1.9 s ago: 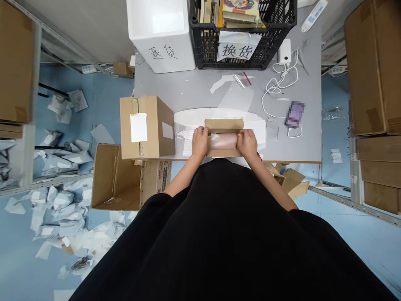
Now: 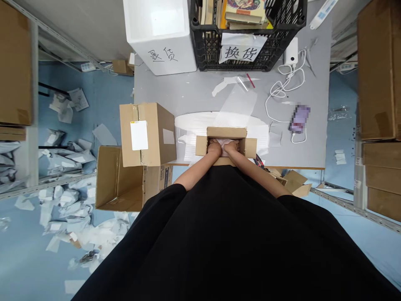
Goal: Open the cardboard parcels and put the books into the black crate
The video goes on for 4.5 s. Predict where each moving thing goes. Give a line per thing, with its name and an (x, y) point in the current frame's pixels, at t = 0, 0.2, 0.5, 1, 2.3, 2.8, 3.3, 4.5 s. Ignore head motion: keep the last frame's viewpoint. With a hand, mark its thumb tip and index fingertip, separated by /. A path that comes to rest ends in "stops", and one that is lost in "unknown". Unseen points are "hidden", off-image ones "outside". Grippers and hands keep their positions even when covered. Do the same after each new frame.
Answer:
small open cardboard box: (226, 145) (226, 145) (226, 145) (226, 145) (226, 145) (226, 145) (226, 145) (215, 116)
small peach-colored book: (224, 147) (224, 147) (224, 147) (225, 146) (226, 113) (228, 129) (226, 155) (224, 153)
white foam wrapping sheet: (224, 146) (224, 146) (224, 146) (225, 146) (225, 113) (227, 131) (226, 159) (224, 156)
left hand: (216, 146)/(213, 142) (217, 146)/(213, 142) (221, 149)/(213, 142) (221, 145)/(215, 140) (226, 120)/(221, 108) (228, 127)/(224, 124) (226, 157)/(224, 155) (188, 121)/(191, 119)
right hand: (224, 147)/(234, 141) (226, 148)/(235, 142) (226, 150)/(234, 142) (229, 146)/(231, 141) (229, 112)/(228, 105) (235, 123)/(236, 121) (231, 154)/(232, 153) (233, 129)/(233, 124)

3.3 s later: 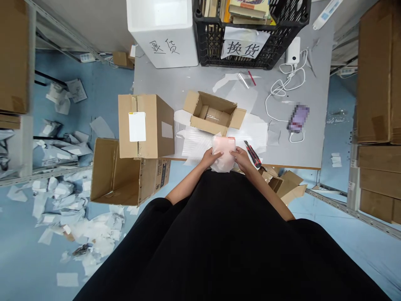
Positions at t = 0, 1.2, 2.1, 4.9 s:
small open cardboard box: (214, 114) (214, 110) (292, 191) hidden
left hand: (223, 153)/(222, 151) (187, 115)/(190, 113) (257, 158)/(264, 159) (217, 154)/(210, 154)
right hand: (228, 150)/(229, 149) (232, 125)/(232, 121) unknown

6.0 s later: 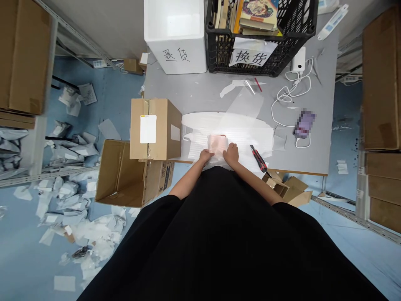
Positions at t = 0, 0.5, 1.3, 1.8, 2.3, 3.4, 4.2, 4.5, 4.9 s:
small peach-colored book: (217, 145) (224, 139) (227, 146) (226, 143) (227, 142) (235, 145) (235, 140) (228, 148) (226, 149)
white foam wrapping sheet: (217, 148) (221, 145) (224, 151) (222, 149) (222, 149) (228, 147) (224, 144) stops
left hand: (215, 155)/(209, 154) (225, 154)/(222, 151) (221, 158)/(218, 155) (223, 157)/(221, 154) (223, 149)/(223, 145) (227, 150)/(225, 149) (235, 150)/(234, 145) (221, 151)/(220, 152) (219, 155)/(218, 154)
right hand: (225, 152)/(227, 147) (221, 145)/(224, 142) (232, 151)/(235, 147) (220, 149)/(224, 147) (232, 145)/(230, 142) (237, 152)/(241, 148) (237, 143)/(236, 140) (233, 148)/(230, 145) (233, 154)/(229, 150)

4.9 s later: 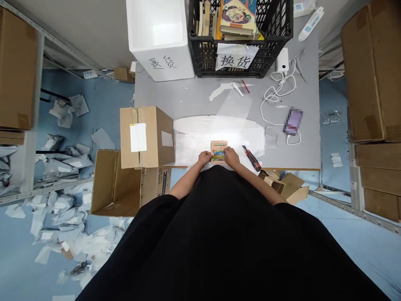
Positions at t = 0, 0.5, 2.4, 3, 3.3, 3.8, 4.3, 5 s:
small peach-colored book: (219, 151) (223, 145) (228, 152) (220, 155) (220, 155) (220, 154) (221, 151) (222, 148)
left hand: (213, 157)/(211, 157) (223, 154)/(221, 153) (221, 154)/(220, 151) (215, 158)/(215, 157) (215, 157)/(215, 157) (213, 159)/(214, 151) (214, 154)/(216, 150) (214, 151)/(215, 150)
right hand: (226, 156)/(223, 152) (222, 145)/(223, 145) (230, 151)/(230, 148) (229, 159)/(228, 155) (229, 159)/(229, 155) (229, 159)/(226, 153) (229, 155)/(226, 151) (228, 151)/(228, 151)

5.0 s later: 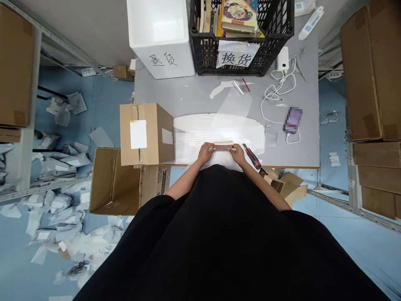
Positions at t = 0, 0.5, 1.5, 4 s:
small peach-colored book: (222, 145) (221, 153) (222, 146) (240, 12)
left hand: (214, 149)/(215, 148) (213, 156)/(214, 154) (215, 150)/(216, 145) (232, 6)/(227, 16)
right hand: (229, 149)/(228, 148) (229, 157)/(228, 154) (230, 149)/(229, 145) (249, 8)/(248, 9)

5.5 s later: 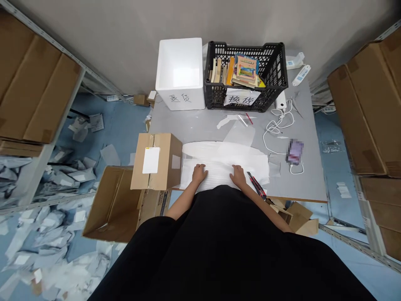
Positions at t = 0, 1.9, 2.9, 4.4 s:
white foam wrapping sheet: (219, 170) (221, 190) stops
large sealed cardboard parcel with white label: (156, 161) (155, 163) (227, 164) (225, 166)
left hand: (206, 171)/(205, 167) (142, 186)/(155, 176) (197, 154)/(206, 157) (199, 176)/(199, 162)
right hand: (231, 174)/(232, 166) (172, 138)/(171, 138) (257, 175)/(256, 170) (250, 177)/(246, 174)

